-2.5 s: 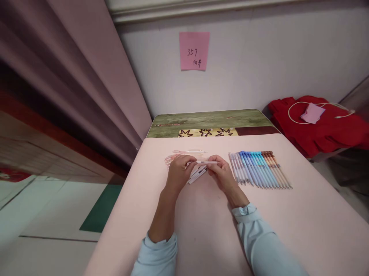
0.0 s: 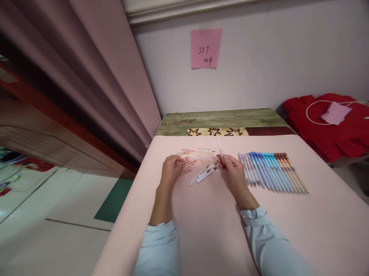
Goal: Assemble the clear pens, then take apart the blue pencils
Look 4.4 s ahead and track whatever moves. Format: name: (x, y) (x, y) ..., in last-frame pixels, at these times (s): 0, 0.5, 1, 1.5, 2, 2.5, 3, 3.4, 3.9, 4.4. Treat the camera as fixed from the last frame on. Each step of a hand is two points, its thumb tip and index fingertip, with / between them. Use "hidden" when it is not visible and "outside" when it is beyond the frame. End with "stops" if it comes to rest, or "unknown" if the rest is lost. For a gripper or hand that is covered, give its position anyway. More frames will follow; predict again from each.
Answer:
translucent pink pen (front barrel): (221, 153) (223, 153) (219, 151) (210, 159) (208, 161) (207, 160) (207, 159) stops
clear pink pen upper barrel: (181, 161) (177, 150) (170, 153) (182, 151) (185, 151) (188, 151) (193, 151) stops
left hand: (183, 163)/(185, 162) (178, 150)/(176, 150) (176, 151)/(173, 149) (184, 149)/(185, 151) (187, 149)/(189, 151) (193, 152)/(193, 149) (200, 154)/(199, 154) stops
right hand: (224, 156)/(218, 157) (227, 154)/(219, 155) (220, 159)/(222, 158) (214, 163)/(214, 163) (213, 164)/(212, 164) (213, 164)/(212, 164) (212, 164)/(216, 161) (213, 162)/(215, 163) (211, 164)/(214, 159) (214, 161)/(213, 166)

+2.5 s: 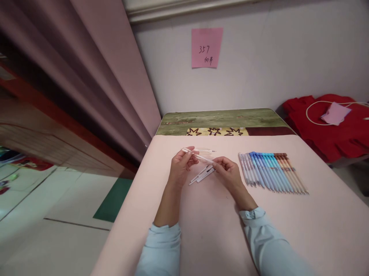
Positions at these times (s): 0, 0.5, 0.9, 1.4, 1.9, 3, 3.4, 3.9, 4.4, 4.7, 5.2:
translucent pink pen (front barrel): (207, 160) (208, 158) (207, 157) (207, 157) (207, 157) (205, 157) (205, 157) (208, 158) (239, 162) (240, 160) (238, 166)
clear pink pen upper barrel: (189, 151) (193, 151) (193, 150) (191, 150) (192, 150) (194, 150) (194, 150) (202, 151) hidden hidden hidden
left hand: (193, 152)/(193, 148) (200, 154)/(199, 154) (203, 154)/(202, 154) (202, 152)/(199, 155) (202, 153)/(200, 154) (203, 154)/(201, 157) (203, 154)/(201, 157) (209, 158)/(206, 161) (192, 152)/(191, 155) (178, 151)/(177, 153) (176, 156)/(175, 156)
right hand: (213, 164)/(212, 163) (212, 163)/(216, 161) (214, 161)/(215, 163) (211, 164)/(214, 159) (214, 161)/(213, 165) (210, 164)/(212, 162) (208, 164)/(209, 165) (210, 165)/(210, 166) (241, 168)/(242, 169) (240, 169)/(245, 171) (225, 165)/(228, 169)

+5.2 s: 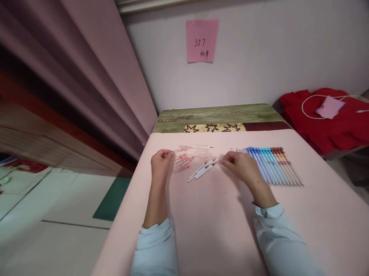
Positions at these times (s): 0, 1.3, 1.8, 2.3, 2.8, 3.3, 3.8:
clear pink pen (upper barrel): hidden hidden (192, 158) (185, 152) (184, 150) (190, 152) (192, 155)
white pen refill: hidden hidden hidden (196, 171) (199, 153) (208, 151) (208, 154)
left hand: (174, 153)/(172, 154) (190, 159)/(188, 160) (192, 159)/(194, 160) (191, 152)/(190, 152) (182, 146)/(183, 147) (195, 151)/(193, 153) (196, 154)/(195, 155)
right hand: (222, 161)/(226, 165) (204, 169)/(201, 169) (203, 168)/(200, 169) (206, 166)/(203, 169) (210, 159)/(208, 159) (216, 153)/(218, 152) (218, 155)/(219, 154)

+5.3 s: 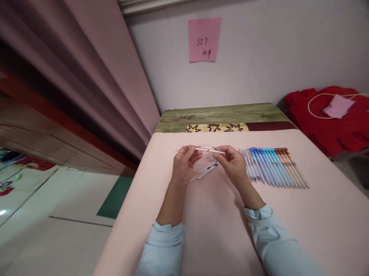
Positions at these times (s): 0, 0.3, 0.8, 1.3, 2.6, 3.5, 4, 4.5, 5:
clear pink pen (upper barrel): (193, 149) (193, 150) (194, 150) (204, 155) (224, 155) (230, 156) (231, 155) (229, 156) (219, 153)
white pen refill: (212, 151) (212, 151) (213, 151) (208, 156) (221, 140) (229, 139) (230, 139) (228, 139) (210, 143)
translucent pink pen front barrel: hidden hidden hidden hidden hidden hidden hidden (201, 158) (188, 141)
left hand: (196, 146)/(194, 148) (197, 147)/(196, 149) (200, 148)/(198, 150) (205, 152)/(202, 152) (208, 163)/(211, 161) (206, 160)/(206, 160) (202, 161)/(203, 161) (209, 164)/(207, 165) (193, 146)/(196, 149)
right hand: (214, 155)/(216, 151) (214, 155)/(216, 152) (214, 155)/(216, 152) (211, 158)/(211, 157) (226, 149)/(222, 146) (231, 147)/(227, 145) (230, 147)/(228, 145) (229, 147)/(227, 146) (218, 152)/(216, 154)

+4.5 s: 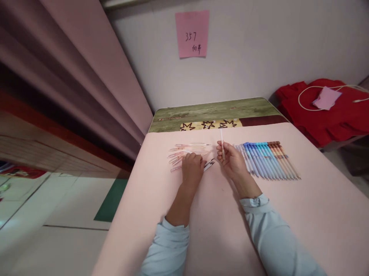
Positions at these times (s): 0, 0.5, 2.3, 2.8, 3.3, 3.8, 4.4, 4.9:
clear pink pen (upper barrel): (223, 153) (213, 151) (206, 157) (215, 155) (215, 155) (212, 153) (206, 157) (203, 154)
white pen refill: (221, 136) (203, 141) (197, 148) (206, 147) (206, 147) (204, 143) (196, 153) (196, 152)
translucent pink pen front barrel: (197, 156) (182, 140) (181, 145) (177, 144) (179, 148) (179, 148) (181, 148) (183, 148)
left hand: (204, 162)/(203, 163) (187, 145)/(190, 147) (185, 148)/(187, 147) (179, 146)/(179, 144) (185, 150)/(182, 148) (185, 148)/(183, 146) (186, 148)/(185, 146) (190, 149)/(188, 146)
right hand: (223, 144)/(220, 143) (212, 150)/(211, 152) (200, 160)/(203, 164) (210, 157)/(213, 163) (210, 156)/(212, 161) (212, 152)/(209, 157) (207, 158)/(207, 161) (207, 153)/(206, 157)

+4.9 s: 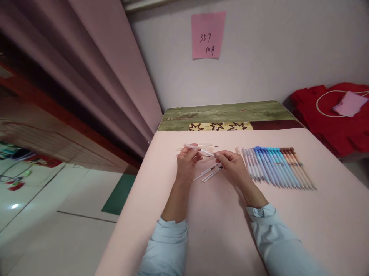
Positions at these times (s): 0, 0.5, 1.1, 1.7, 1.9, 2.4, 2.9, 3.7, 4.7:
translucent pink pen front barrel: (191, 147) (201, 149) (201, 148) (198, 148) (199, 148) (198, 148) (196, 147) stops
left hand: (199, 148)/(197, 146) (210, 152)/(208, 150) (207, 151)/(206, 149) stops
right hand: (216, 154)/(215, 157) (218, 152)/(216, 153) (215, 154)/(214, 160) (212, 156)/(214, 160) (217, 151)/(213, 163) (211, 156)/(213, 156) (213, 155)/(212, 162) (214, 153)/(212, 165) (210, 158)/(214, 162)

